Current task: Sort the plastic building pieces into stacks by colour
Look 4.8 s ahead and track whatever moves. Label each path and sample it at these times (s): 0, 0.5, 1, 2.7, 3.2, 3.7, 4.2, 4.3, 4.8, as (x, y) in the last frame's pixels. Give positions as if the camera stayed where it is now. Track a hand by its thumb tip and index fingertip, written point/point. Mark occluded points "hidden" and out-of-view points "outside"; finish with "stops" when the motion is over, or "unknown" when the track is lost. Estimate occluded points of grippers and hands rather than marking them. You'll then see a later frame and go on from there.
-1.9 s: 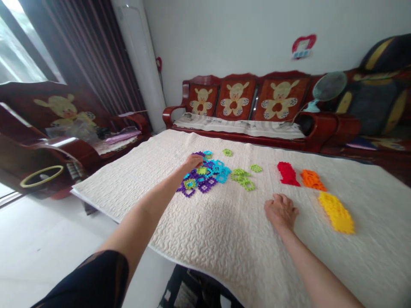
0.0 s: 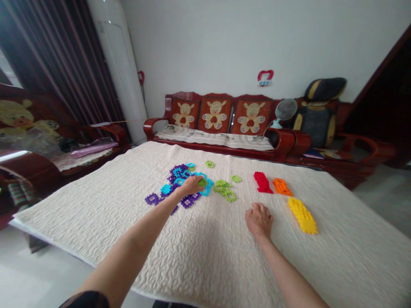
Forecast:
solid green square tile: (202, 182) (216, 192) stops
green cut-out tile: (210, 164) (210, 164) (210, 164) hidden (216, 168) (225, 177) stops
left hand: (202, 187)/(202, 181) (198, 171)/(198, 169) (193, 170)/(193, 169) unknown

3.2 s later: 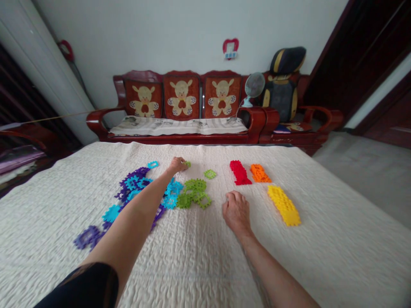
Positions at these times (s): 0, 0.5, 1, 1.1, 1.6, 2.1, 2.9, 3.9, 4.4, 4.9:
green cut-out tile: (186, 164) (196, 176) (196, 176) (196, 176) (196, 176) hidden hidden hidden hidden hidden

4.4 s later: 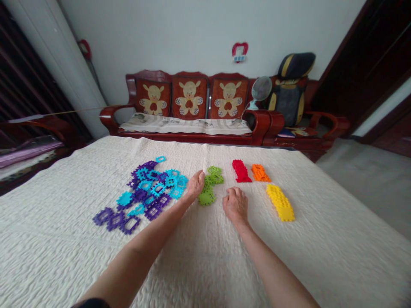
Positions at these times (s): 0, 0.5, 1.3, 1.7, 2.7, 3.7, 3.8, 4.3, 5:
left hand: (202, 172)/(203, 170) (207, 168)/(207, 165) (209, 167)/(211, 166) (207, 167)/(210, 165) (201, 171)/(204, 172) (199, 168)/(201, 167) stops
right hand: (229, 196)/(227, 192) (229, 196)/(227, 192) (229, 196)/(227, 191) (229, 196)/(227, 192) (229, 197)/(227, 192) (229, 199)/(225, 194) (230, 197)/(225, 192) (223, 182)/(224, 174) (225, 185)/(224, 177)

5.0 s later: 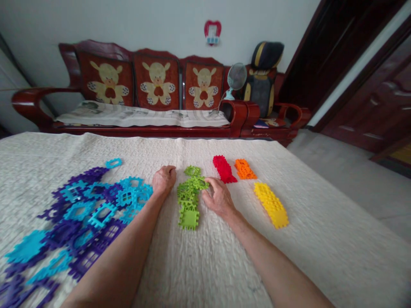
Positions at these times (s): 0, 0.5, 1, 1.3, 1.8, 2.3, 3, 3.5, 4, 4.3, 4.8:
solid green square tile: (189, 220) (189, 220) (189, 220) (189, 220) (189, 220) (189, 220) (189, 218) (218, 215) (232, 195) stops
green open-frame tile: (202, 184) (228, 205) (234, 201) (232, 201) (233, 196) (234, 194) (236, 196) (236, 196) hidden hidden hidden
right hand: (205, 190)/(203, 180) (236, 216)/(227, 196) (239, 199)/(231, 193) (235, 197)/(237, 186) (230, 201)/(233, 191) (229, 200)/(229, 189) (204, 224)/(191, 217) (216, 212)/(216, 199) (226, 200)/(229, 189) (230, 195)/(233, 188) (231, 197)/(233, 187)

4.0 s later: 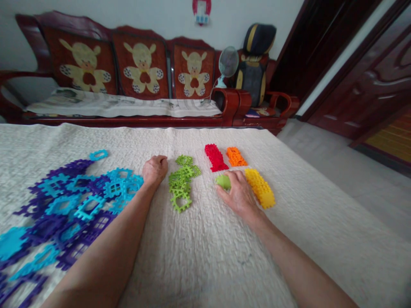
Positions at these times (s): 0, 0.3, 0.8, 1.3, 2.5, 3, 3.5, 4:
green tile with rounded hole: (182, 202) (182, 202) (182, 202) (182, 202) (203, 205) (227, 178) (225, 181) (225, 180)
right hand: (218, 186)/(220, 176) (222, 182)/(225, 175) (223, 184)/(225, 174) (215, 187)/(215, 175) (208, 211)/(198, 201) (223, 181)/(228, 173) (220, 185)/(227, 172) (219, 186)/(226, 171)

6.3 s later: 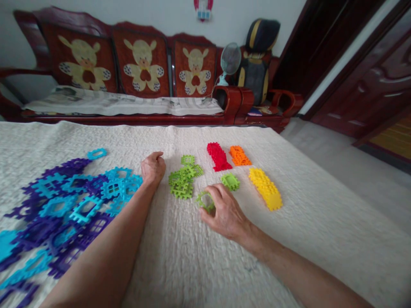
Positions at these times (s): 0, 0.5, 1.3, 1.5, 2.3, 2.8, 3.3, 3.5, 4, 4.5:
green open-frame tile: (207, 201) (231, 178) (229, 180) (229, 180) (229, 180) (229, 180) hidden hidden hidden hidden
green window-grid tile: (182, 189) (182, 189) (182, 189) (184, 190) (198, 204) (198, 206) (231, 177) (232, 177) (228, 180) (228, 180)
green tile with rounded hole: hidden hidden hidden hidden (179, 195) (179, 195) (179, 195) (179, 195) (179, 195) (195, 205)
right hand: (204, 205)/(204, 190) (226, 182)/(232, 171) (190, 200)/(187, 184) (186, 198)/(184, 181) (202, 211)/(195, 194) (193, 214)/(196, 197) (228, 182)/(230, 170) (228, 184)/(230, 172) (197, 211)/(183, 198) (196, 215)/(190, 209)

